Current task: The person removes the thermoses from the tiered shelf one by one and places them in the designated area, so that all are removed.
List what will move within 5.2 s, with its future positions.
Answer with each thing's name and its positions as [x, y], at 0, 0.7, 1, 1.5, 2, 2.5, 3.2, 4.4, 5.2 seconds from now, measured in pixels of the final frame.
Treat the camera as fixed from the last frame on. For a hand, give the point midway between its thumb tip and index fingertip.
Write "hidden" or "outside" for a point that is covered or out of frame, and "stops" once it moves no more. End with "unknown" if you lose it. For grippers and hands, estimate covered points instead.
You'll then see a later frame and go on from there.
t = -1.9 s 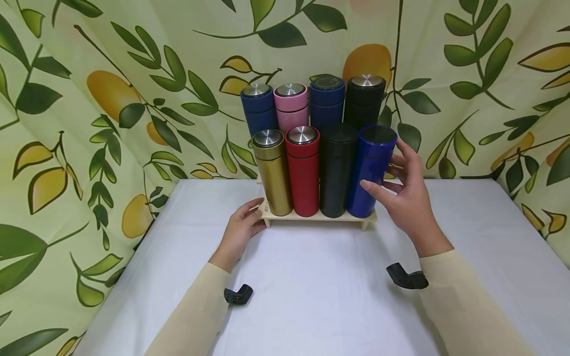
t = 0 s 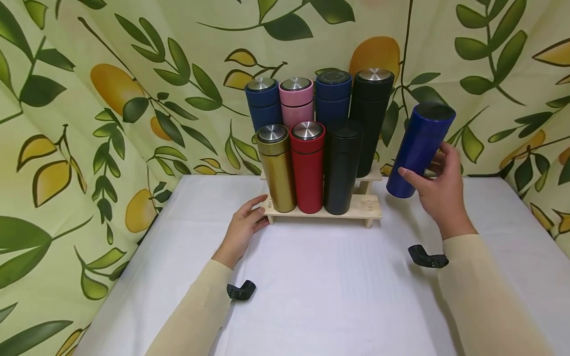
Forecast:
right hand: [425, 151] [423, 157] [424, 157] [444, 147] [466, 130] [421, 136] [354, 164] [350, 172] [349, 176]

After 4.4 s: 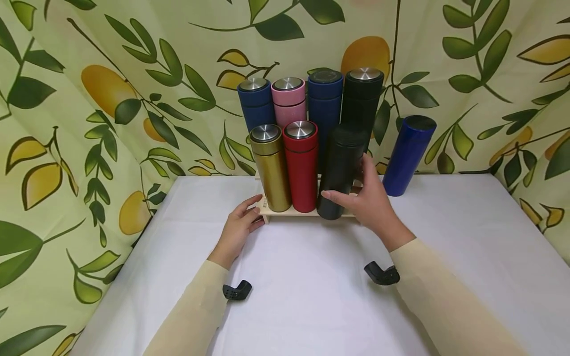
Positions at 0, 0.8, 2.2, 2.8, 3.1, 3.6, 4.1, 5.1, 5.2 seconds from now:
black thermos with black lid: [340, 173] [337, 174] [441, 157] [446, 157] [438, 155] [436, 155] [429, 152] stops
right hand: [343, 170] [342, 175] [453, 156] [460, 155] [454, 155] [455, 158] [484, 148] [425, 143] [408, 151]

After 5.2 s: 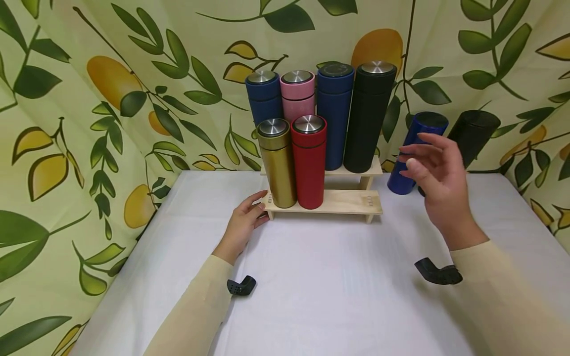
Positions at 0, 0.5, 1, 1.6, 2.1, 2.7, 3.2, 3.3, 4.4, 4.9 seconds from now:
red thermos: [309, 163] [309, 163] [309, 163] [310, 163] [312, 166] [324, 174] [348, 176] [359, 173] [471, 165] [501, 168]
right hand: [420, 148] [354, 172] [322, 169] [314, 165] [317, 168] [328, 177] [353, 179] [362, 177] [476, 168] [508, 169]

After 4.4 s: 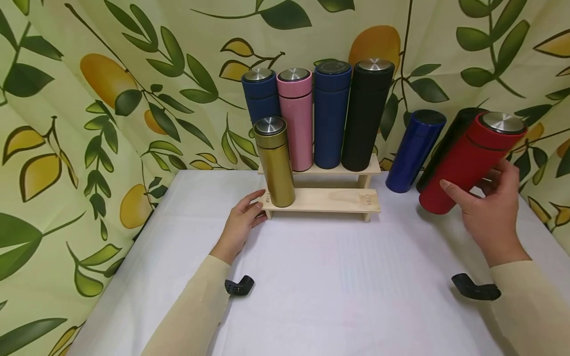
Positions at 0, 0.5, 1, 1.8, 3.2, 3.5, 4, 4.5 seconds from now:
red thermos: [469, 163] [498, 166] [497, 160] [491, 153] stops
right hand: [474, 166] [506, 167] [507, 161] [497, 153] [496, 155] [501, 157] [549, 135] [514, 127]

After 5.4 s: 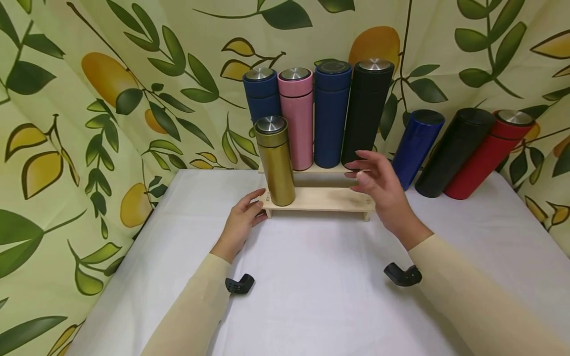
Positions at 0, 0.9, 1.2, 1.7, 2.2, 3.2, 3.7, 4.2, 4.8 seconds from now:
gold thermos: [277, 161] [277, 161] [276, 161] [276, 161] [280, 165] [323, 171] [361, 171] [400, 170] [446, 173]
right hand: [360, 164] [288, 165] [282, 165] [281, 164] [284, 167] [326, 178] [365, 177] [403, 175] [451, 179]

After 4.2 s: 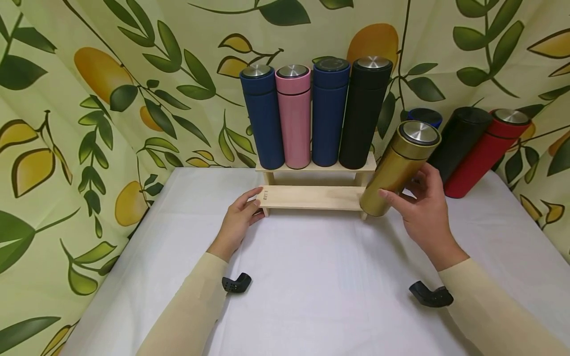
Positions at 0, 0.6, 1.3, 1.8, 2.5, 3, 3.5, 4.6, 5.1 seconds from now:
gold thermos: [398, 169] [444, 172] [515, 171] [521, 166] [513, 161] stops
right hand: [401, 174] [448, 177] [529, 175] [541, 176] [534, 164] [538, 167] unknown

